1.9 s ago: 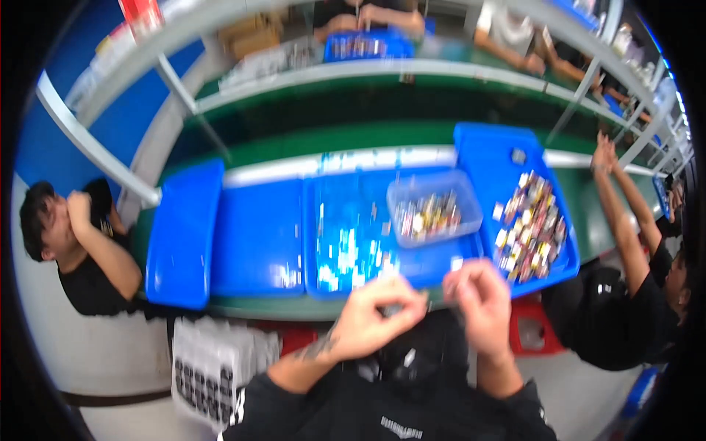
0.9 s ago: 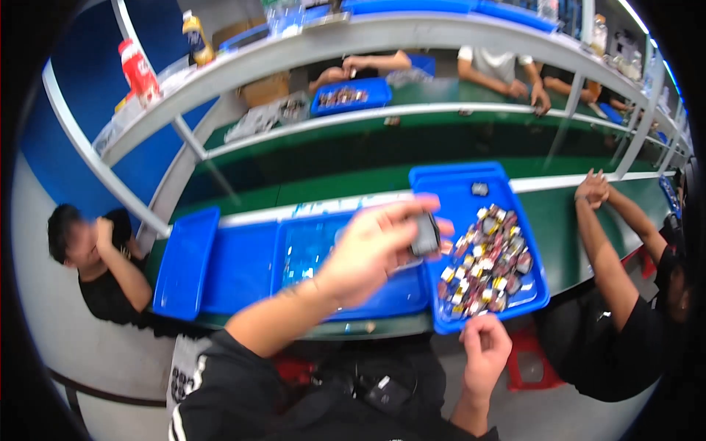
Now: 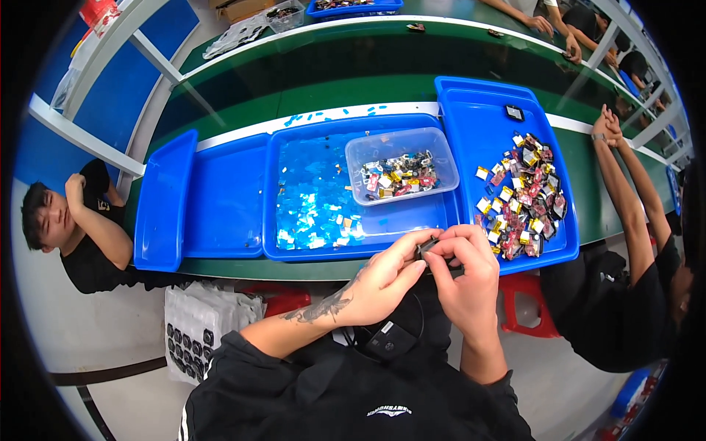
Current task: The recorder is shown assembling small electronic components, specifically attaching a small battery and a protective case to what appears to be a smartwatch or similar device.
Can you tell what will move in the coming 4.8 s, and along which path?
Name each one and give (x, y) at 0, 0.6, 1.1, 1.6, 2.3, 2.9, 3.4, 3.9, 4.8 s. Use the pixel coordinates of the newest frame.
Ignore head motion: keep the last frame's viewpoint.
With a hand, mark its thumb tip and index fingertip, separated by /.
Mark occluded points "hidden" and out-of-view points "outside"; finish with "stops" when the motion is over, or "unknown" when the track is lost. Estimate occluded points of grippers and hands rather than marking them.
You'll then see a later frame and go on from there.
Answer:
black smartwatch case: (428, 249) (433, 268) (409, 266) (381, 272) (410, 194) (442, 225) (416, 229) (357, 177) (346, 159)
red circuit board with wired battery: hidden hidden hidden (521, 235) (526, 231) (480, 246) (470, 232) hidden hidden
left hand: (421, 263)/(433, 230) (424, 275)/(442, 246) (398, 259)/(416, 245) (373, 274)/(389, 253) (433, 234)/(443, 215) (461, 256)/(464, 248) (430, 237)/(437, 223) (358, 166)/(371, 161) (344, 213)/(391, 100)
right hand: (433, 254)/(439, 250) (435, 264)/(452, 250) (460, 275)/(465, 265) (519, 232)/(519, 222) (547, 218)/(537, 202) (505, 215)/(500, 200) (480, 215)/(487, 200) unknown

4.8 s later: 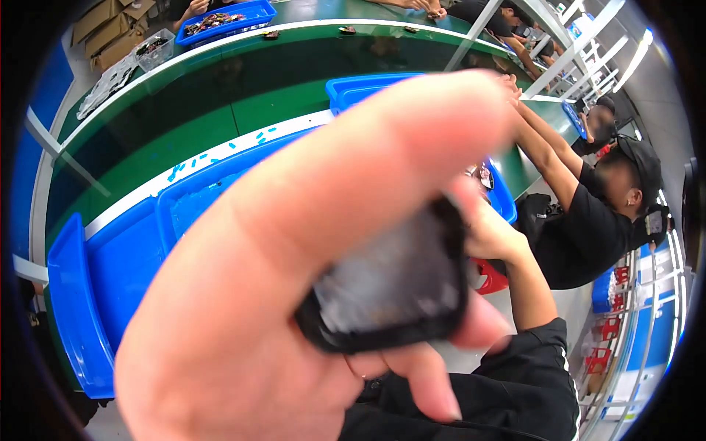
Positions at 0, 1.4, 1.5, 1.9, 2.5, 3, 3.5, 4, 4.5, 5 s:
black smartwatch case: (384, 281) (236, 213) (239, 211) (291, 224) (345, 253) (342, 256) (328, 260) (334, 272) (334, 287) (326, 284)
red circuit board with wired battery: hidden (495, 211) (497, 211) (465, 232) (402, 265) (392, 271) (398, 271) (392, 285) (378, 287) (369, 290)
left hand: (591, 434)/(359, 113) (276, 227)/(254, 182) (278, 224)/(256, 180) (337, 251)/(338, 228) (368, 279)/(380, 269) (355, 272)/(373, 270) (354, 285)/(358, 269) (366, 299)/(367, 278) (364, 304)/(362, 283) (363, 303)/(360, 293)
right hand: (436, 249)/(431, 236) (521, 193)/(506, 185) (521, 193)/(507, 184) (503, 203)/(489, 203) (446, 229)/(430, 239) (415, 281)/(419, 247) (403, 287)/(408, 257) (382, 310)/(400, 268) (402, 282)/(392, 272) (378, 301)/(372, 291)

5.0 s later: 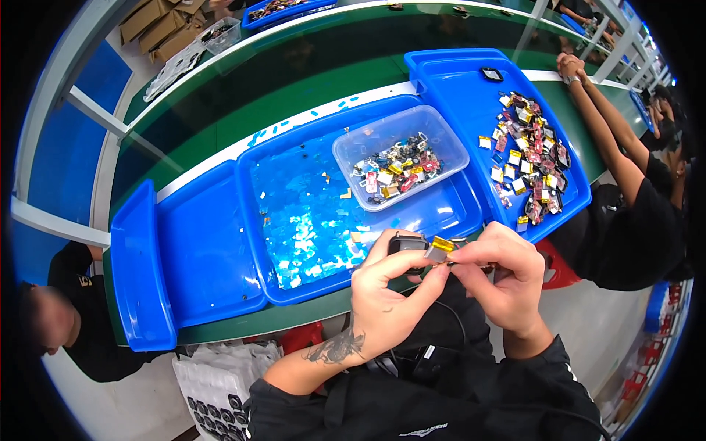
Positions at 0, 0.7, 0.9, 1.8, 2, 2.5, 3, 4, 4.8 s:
black smartwatch case: (407, 245) (410, 254) (410, 254) (410, 253) (402, 248) (321, 217) (301, 217) (405, 262) (403, 270)
red circuit board with wired battery: (450, 254) (461, 257) (466, 259) (436, 263) (421, 264) (386, 241) (343, 212) (469, 326) (453, 333)
left hand: (442, 267)/(440, 257) (444, 276)/(445, 260) (445, 288)/(447, 261) (448, 278)/(440, 245) (433, 280)/(430, 258) (373, 239)/(363, 226) (354, 230)/(349, 216) (451, 346)/(455, 325) (437, 352)/(441, 334)
right hand: (457, 266)/(453, 253) (465, 266)/(462, 249) (465, 273)/(465, 262) (449, 275)/(451, 262) (446, 276)/(441, 265) (493, 138)/(469, 118) unknown

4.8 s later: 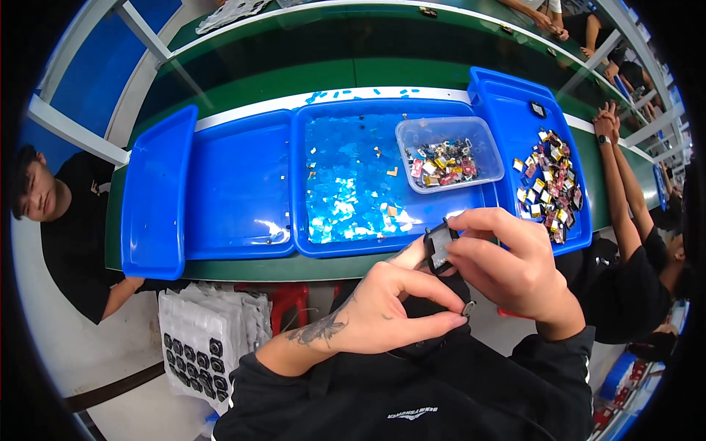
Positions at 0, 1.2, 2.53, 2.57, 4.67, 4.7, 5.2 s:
black smartwatch case: (440, 247) (449, 264) (444, 272) (444, 273) (446, 288) stops
red circuit board with wired battery: (467, 310) (464, 325) (457, 318) stops
left hand: (450, 324)/(456, 309) (448, 338)/(456, 324) (449, 327)/(456, 315) stops
right hand: (461, 258)/(463, 245) (474, 268)/(476, 257) (473, 276)/(478, 265) (470, 276)/(474, 266) (461, 286)/(461, 271) (461, 286)/(461, 272) (467, 304)/(467, 295)

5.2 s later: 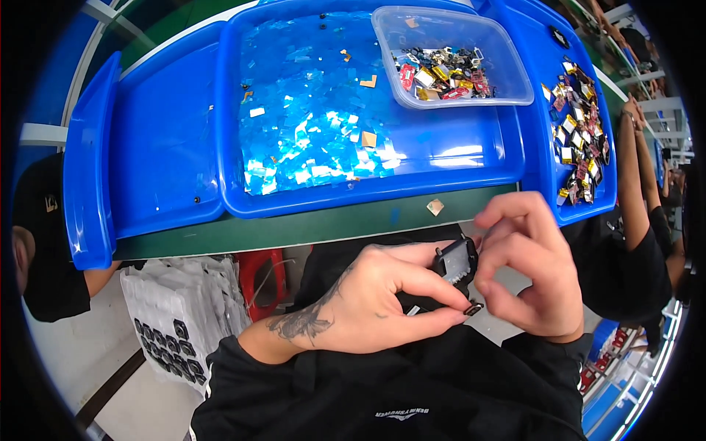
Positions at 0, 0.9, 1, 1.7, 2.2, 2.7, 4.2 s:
black smartwatch case: (456, 262) (455, 264) (455, 271) (449, 267) (445, 277) (452, 276) (449, 243)
red circuit board with wired battery: (472, 310) (471, 310) (470, 320) (467, 328) (462, 330) (461, 337) (453, 275)
left hand: (449, 321)/(461, 305) (445, 326)/(458, 309) (447, 327)/(461, 311) (442, 334)/(462, 318) (442, 335)/(457, 321) (439, 345)/(457, 329) (438, 273)/(449, 207)
right hand: (482, 286)/(486, 276) (475, 281)/(478, 274) (475, 282)/(481, 275) (460, 271)/(468, 263) (455, 277)/(453, 272) (459, 290)/(456, 276) (463, 263)/(469, 248)

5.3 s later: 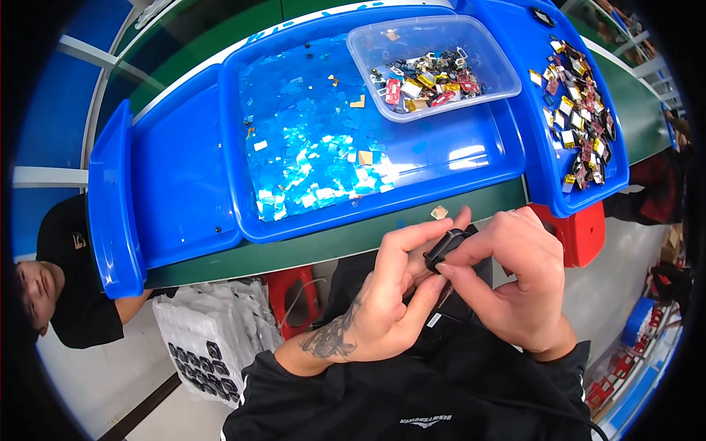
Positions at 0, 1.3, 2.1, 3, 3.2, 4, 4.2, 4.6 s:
black smartwatch case: (448, 249) (435, 229) (444, 242) (449, 227) (459, 225) (457, 241) (455, 239) (457, 230)
red circuit board with wired battery: hidden (438, 267) hidden (466, 267) (478, 271) (473, 269) (470, 269) (461, 259)
left hand: (439, 280)/(447, 218) (422, 244)/(408, 186) (435, 267)/(423, 212) (436, 248)/(428, 199) (440, 251)/(461, 222) (455, 274)/(465, 258) (457, 270)/(469, 244) (446, 268)/(470, 228)
right hand: (455, 265)/(468, 264) (437, 278)/(455, 233) (447, 264)/(449, 243) (441, 282)/(456, 262) (468, 267)/(492, 257) (495, 264)/(489, 253) (483, 265)/(486, 241) (477, 251)/(500, 231)

